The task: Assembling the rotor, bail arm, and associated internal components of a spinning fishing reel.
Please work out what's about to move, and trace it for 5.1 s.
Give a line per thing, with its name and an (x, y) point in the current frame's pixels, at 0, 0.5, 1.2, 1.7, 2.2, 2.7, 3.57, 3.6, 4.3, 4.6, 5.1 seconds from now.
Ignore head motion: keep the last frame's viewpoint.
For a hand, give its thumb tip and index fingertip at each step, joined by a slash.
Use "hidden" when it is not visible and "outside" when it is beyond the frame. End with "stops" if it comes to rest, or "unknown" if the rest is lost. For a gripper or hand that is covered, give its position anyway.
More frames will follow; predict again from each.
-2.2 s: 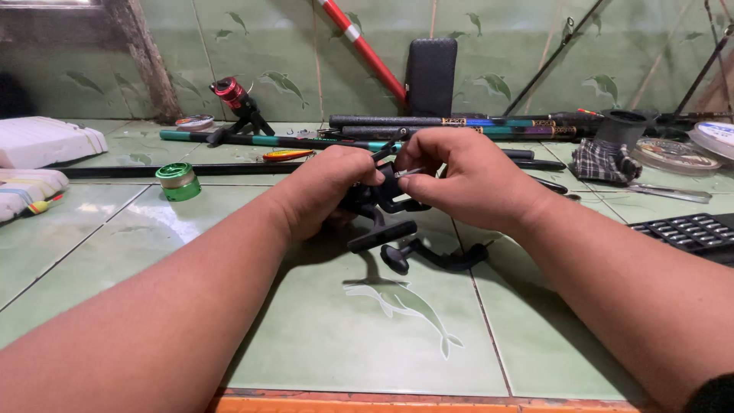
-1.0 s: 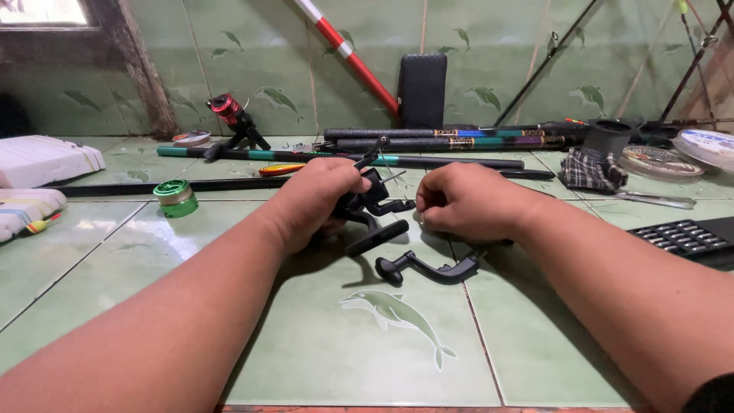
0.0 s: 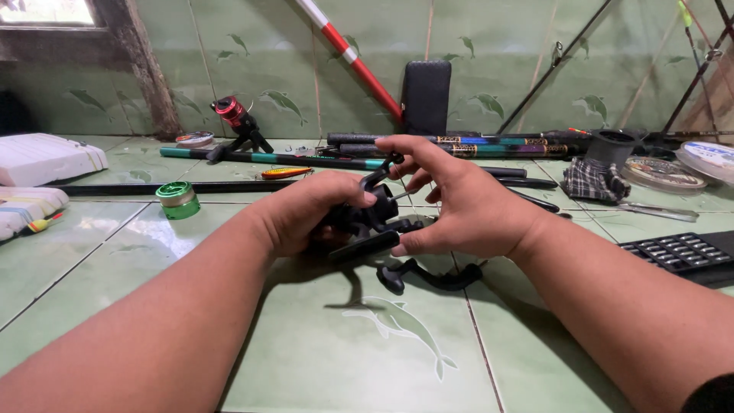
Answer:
black spinning reel body with metal shaft: (347, 219) (356, 216) (363, 211) (363, 187) (357, 175) (367, 177) (377, 169) (377, 169) (382, 182) stops
black reel rotor with bail arm: (381, 203) (401, 187) (421, 192) (418, 206) (427, 207) stops
left hand: (360, 198)/(367, 207) (352, 196)/(373, 201) (361, 207)/(381, 185) (369, 194)/(370, 166) (372, 185)/(361, 155) (378, 193)/(376, 155) (368, 180)/(356, 163) (369, 180)/(356, 164) (367, 185)/(382, 137) (374, 199)/(386, 161) (378, 194)/(379, 161)
right hand: (407, 253)/(380, 149) (417, 225)/(401, 130) (413, 210)/(430, 142) (423, 190)/(421, 154) (410, 184)/(406, 152) (422, 182)/(410, 158) (425, 174)/(422, 156) stops

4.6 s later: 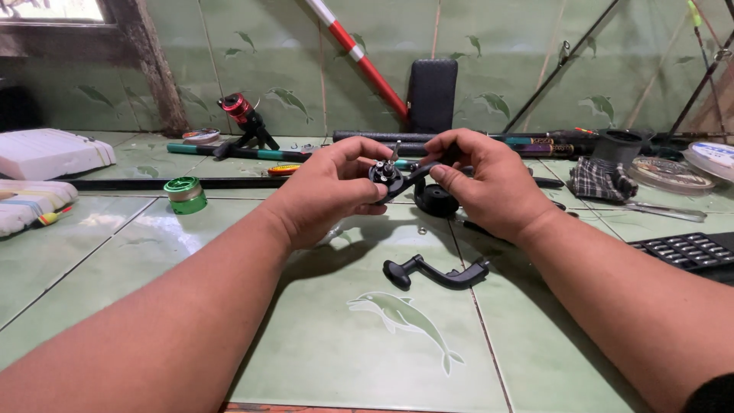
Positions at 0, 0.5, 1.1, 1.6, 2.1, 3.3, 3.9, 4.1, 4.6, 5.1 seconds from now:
black spinning reel body with metal shaft: (388, 178) (386, 176) (389, 163) (391, 162) (389, 169) (384, 168) (384, 169) (383, 167) (392, 176) (393, 177)
left hand: (382, 191)/(393, 153) (385, 186)/(387, 153) (373, 179)/(375, 141) (374, 177)/(376, 136) (371, 177)/(380, 137) (384, 181)/(383, 145) (391, 194)/(389, 168) (387, 190)/(381, 162) (390, 202)/(391, 172) (392, 203)/(392, 176)
right hand: (430, 171)/(426, 151) (431, 168)/(427, 148) (436, 160)/(435, 145) (439, 160)/(436, 147) (438, 163)/(435, 149) (434, 166)/(432, 154) (433, 155)/(444, 126) (419, 172)/(425, 151) (414, 174)/(411, 165) (416, 173)/(414, 170)

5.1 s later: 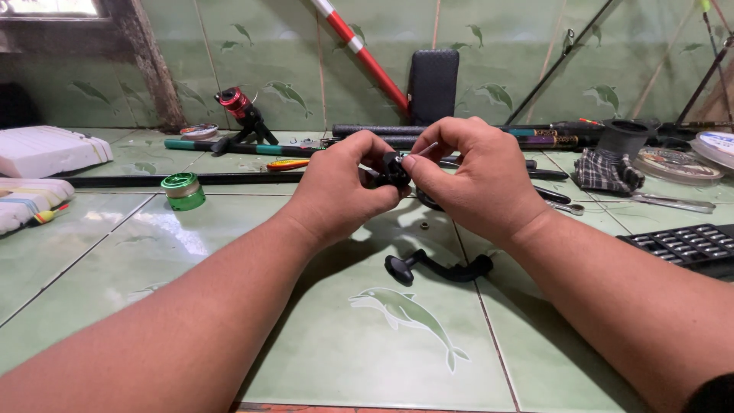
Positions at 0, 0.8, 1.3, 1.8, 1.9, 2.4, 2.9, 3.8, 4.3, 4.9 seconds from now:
right hand: (417, 163)/(415, 160) (415, 163)/(413, 158) (413, 159)/(410, 154) (417, 167)/(411, 152) (420, 167)/(410, 150) (418, 172)/(405, 153) (419, 166)/(409, 156) (418, 175)/(407, 151) (412, 184)/(392, 149) (430, 156)/(437, 114)

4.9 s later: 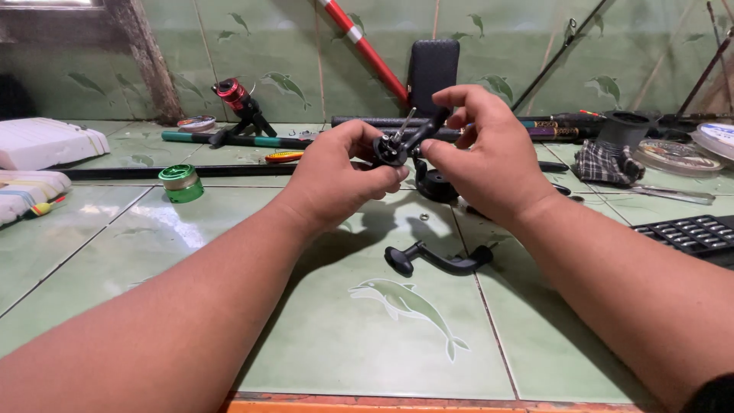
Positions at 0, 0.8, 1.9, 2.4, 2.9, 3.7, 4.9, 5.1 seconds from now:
black spinning reel body with metal shaft: (391, 150) (426, 165) stops
left hand: (395, 177)/(391, 150) (417, 185)/(417, 151) (411, 183)/(413, 149) (411, 184)/(411, 150) (410, 182)/(409, 146) (413, 186)/(415, 153) stops
right hand: (430, 147)/(438, 104) (465, 124)/(451, 122) stops

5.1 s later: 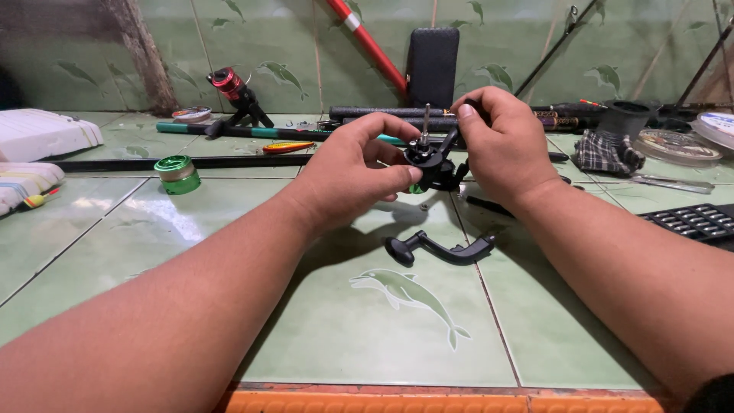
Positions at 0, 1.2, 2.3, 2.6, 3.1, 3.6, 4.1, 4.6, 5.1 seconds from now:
black spinning reel body with metal shaft: (424, 155) (426, 155) (412, 158) (389, 152) (394, 163) (378, 158) (376, 185) (374, 178) (383, 186)
small black ratchet ring: hidden hidden hidden (407, 146) (413, 161) (430, 140) (435, 138) (424, 145) (414, 149)
left hand: (411, 174)/(416, 139) (412, 176)/(416, 139) (409, 192)/(422, 147) (392, 183)/(395, 135) (399, 192)/(406, 149) (387, 183)/(391, 143) (381, 210)/(385, 179) (386, 196)/(385, 174) (393, 165)/(399, 159)
right hand: (467, 111)/(453, 111) (469, 112)/(453, 111) (459, 116)/(457, 86) (425, 162)/(411, 131) (423, 169)/(417, 159) (439, 147)/(433, 140) (450, 144)/(439, 137) (438, 150)/(426, 142) (426, 158)/(416, 146)

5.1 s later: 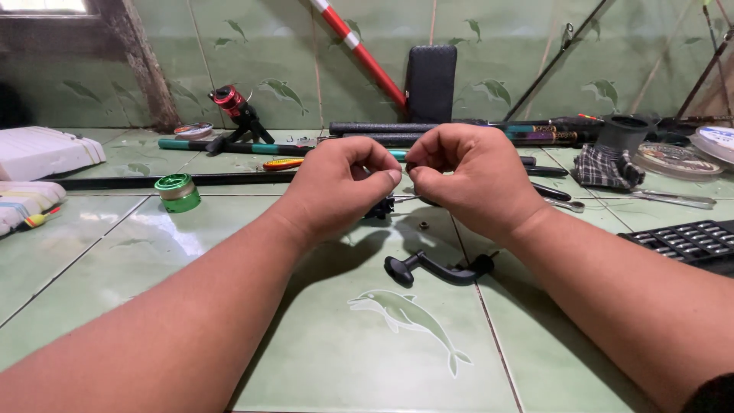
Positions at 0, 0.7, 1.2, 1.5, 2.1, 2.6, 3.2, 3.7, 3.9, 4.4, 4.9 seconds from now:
small black ratchet ring: (409, 168) (402, 163) (404, 157) (405, 157) (406, 154) (405, 154) (400, 152) (403, 144) stops
left hand: (389, 184)/(394, 177) (387, 168)/(395, 164) (387, 163)/(393, 160) (385, 162)/(394, 160) (386, 156)/(395, 155) (388, 154)/(395, 155) (388, 154)/(397, 153) (388, 152)/(397, 151) (386, 147)/(399, 149) stops
right hand: (421, 177)/(411, 165) (413, 160)/(403, 154) (413, 166)/(408, 150) (412, 165)/(407, 148) (413, 161)/(408, 144) (412, 161)/(406, 146) (412, 147)/(404, 138) (412, 139)/(409, 137) stops

